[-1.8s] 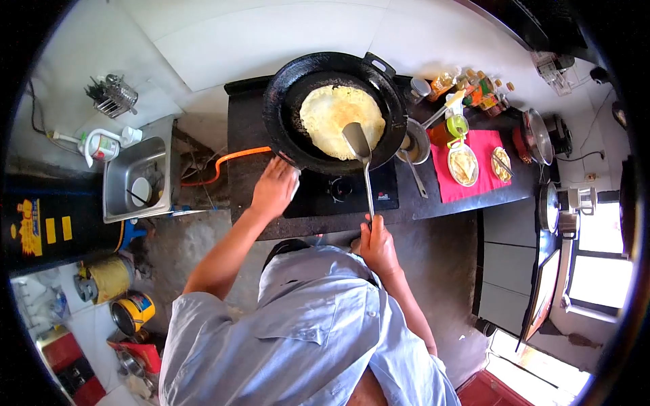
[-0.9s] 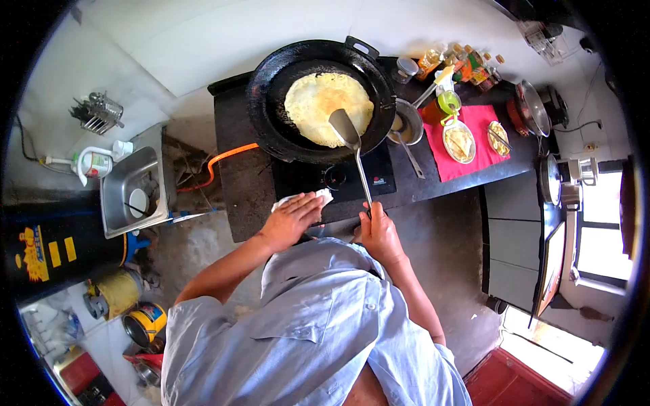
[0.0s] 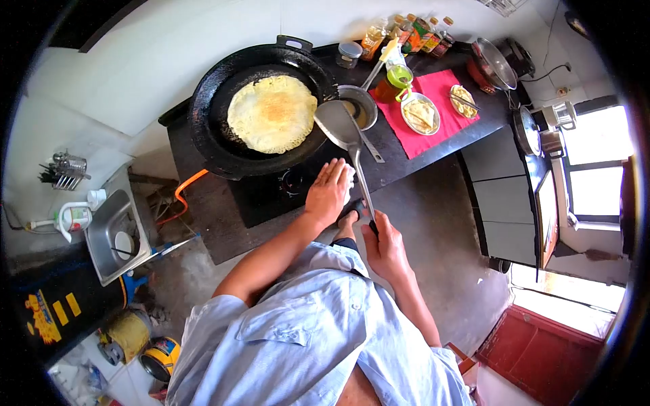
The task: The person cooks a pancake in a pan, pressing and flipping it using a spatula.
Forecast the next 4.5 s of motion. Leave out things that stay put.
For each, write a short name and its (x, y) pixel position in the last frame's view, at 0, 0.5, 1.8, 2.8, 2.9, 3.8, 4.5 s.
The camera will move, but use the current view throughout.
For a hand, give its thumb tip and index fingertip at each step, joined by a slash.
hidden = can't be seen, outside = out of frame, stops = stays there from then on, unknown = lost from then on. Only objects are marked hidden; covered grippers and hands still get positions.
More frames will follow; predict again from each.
metal spatula with black handle: (354, 153) (388, 160) (399, 162) (379, 161) (382, 159) (378, 141) (363, 146)
white cleaning cloth: (346, 180) (343, 154) (341, 181) (342, 159) (358, 203) (369, 215) (328, 227)
left hand: (345, 186)/(347, 166) (360, 182)/(358, 159) (343, 207)/(351, 190) (341, 176)/(343, 155) (348, 216)/(355, 199) (363, 227)/(369, 213) (315, 231)/(326, 221)
right hand: (364, 229)/(368, 213) (391, 226)/(394, 210) (396, 234)/(398, 219) (383, 236)/(386, 219) (385, 233)/(387, 217) (380, 219)/(382, 202) (370, 227)/(372, 209)

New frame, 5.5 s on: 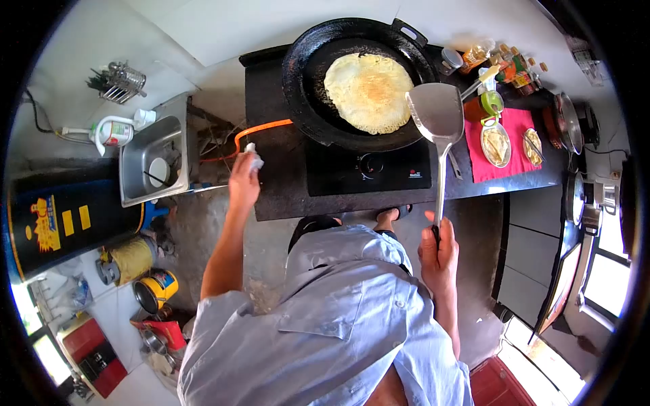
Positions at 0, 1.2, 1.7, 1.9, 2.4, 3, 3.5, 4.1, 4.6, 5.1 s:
metal spatula with black handle: (442, 151) (453, 143) (430, 148) (437, 145) (452, 136) (414, 135) (391, 133) (374, 117) (407, 104) (413, 122)
white cleaning cloth: (253, 158) (291, 173) (286, 153) (283, 151) stops
round yellow pancake: (370, 93) (370, 93) (370, 93) (370, 93) (370, 93) (370, 93) (371, 90) (364, 79) (360, 82) (369, 90)
left hand: (254, 169)/(254, 152) (317, 200)/(317, 183) (296, 168)/(288, 151) (294, 164)/(287, 148) (291, 165)/(282, 147) stops
right hand: (427, 230)/(429, 215) (431, 219)/(434, 204) (415, 224)/(421, 206) (419, 222)/(422, 208) (439, 211)/(439, 195) (435, 182)/(419, 184) (419, 175)/(402, 179) (399, 157)/(383, 162) (431, 139)/(415, 142) (433, 166)/(415, 168)

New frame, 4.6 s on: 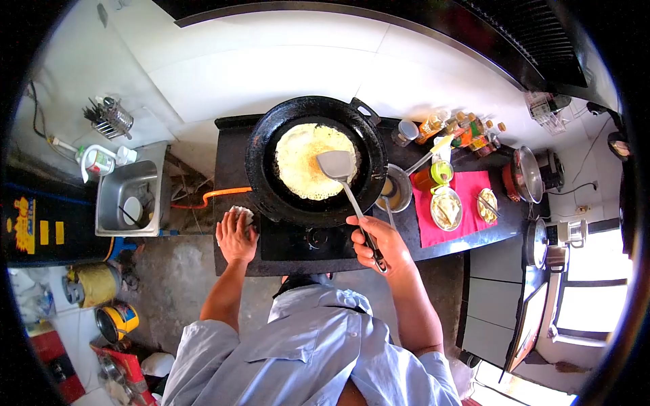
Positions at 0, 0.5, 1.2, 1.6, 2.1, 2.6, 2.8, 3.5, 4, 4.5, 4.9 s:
metal spatula with black handle: (346, 188) (348, 205) (320, 207) (343, 200) (342, 209) (338, 213) (340, 210) (354, 225) (352, 235) stops
round yellow pancake: (314, 160) (319, 170) (319, 165) (315, 166) (316, 171) stops
right hand: (365, 219)/(351, 221) (363, 244)/(348, 244) (342, 241)/(329, 245) (361, 237)/(347, 238) (358, 251)/(343, 252) (352, 258)/(339, 259) (352, 252)/(339, 253) (351, 269)/(339, 266) (342, 274)/(335, 278) (339, 269)/(329, 269) (339, 273)/(330, 274)

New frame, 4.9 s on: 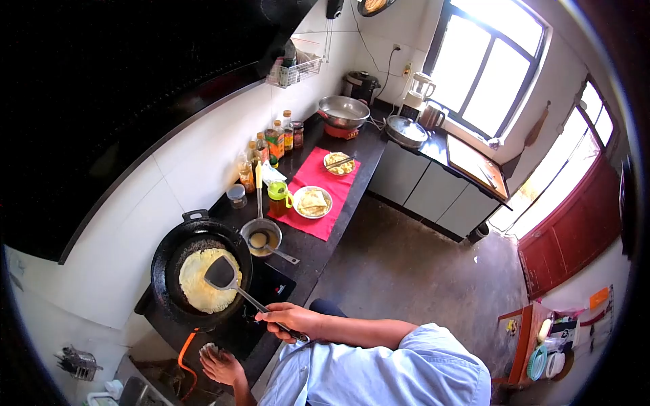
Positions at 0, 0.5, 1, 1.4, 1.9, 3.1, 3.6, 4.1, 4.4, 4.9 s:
metal spatula with black handle: (240, 290) (241, 292) (238, 295) (235, 293) (237, 292) (229, 302) (216, 311) (201, 307) (216, 288) (224, 293)
right hand: (260, 315)/(260, 321) (262, 318)/(260, 324) (259, 320)/(263, 325) (257, 318)/(258, 324) (258, 316)/(263, 323) (262, 322)/(256, 326) (245, 325)/(243, 330) (229, 319)/(225, 324) (242, 300)/(237, 305) (251, 307)/(246, 312)

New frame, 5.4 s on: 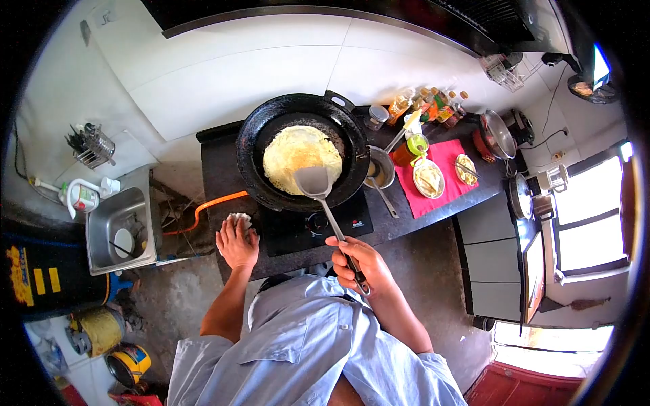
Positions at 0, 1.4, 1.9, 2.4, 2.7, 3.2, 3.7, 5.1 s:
metal spatula with black handle: (324, 203) (359, 195) (369, 209) (390, 210) (399, 219) (402, 220) (380, 219) (364, 214)
white cleaning cloth: (240, 220) (242, 219) (242, 221) (244, 238) (242, 228) (256, 235) (258, 236) (241, 237)
left hand: (250, 231)/(239, 218) (251, 231)/(241, 217) (250, 232)/(241, 217) (243, 241)/(224, 229) (236, 241)/(216, 240) (252, 246)/(238, 239) (254, 249)/(246, 245) (236, 242)/(217, 241)
right hand: (344, 242)/(331, 241) (359, 250)/(350, 244) (365, 262)/(355, 254) (387, 256)/(375, 258) (394, 264)/(386, 271) (396, 265)/(384, 263) (378, 263)/(369, 266) (362, 259)/(355, 260)

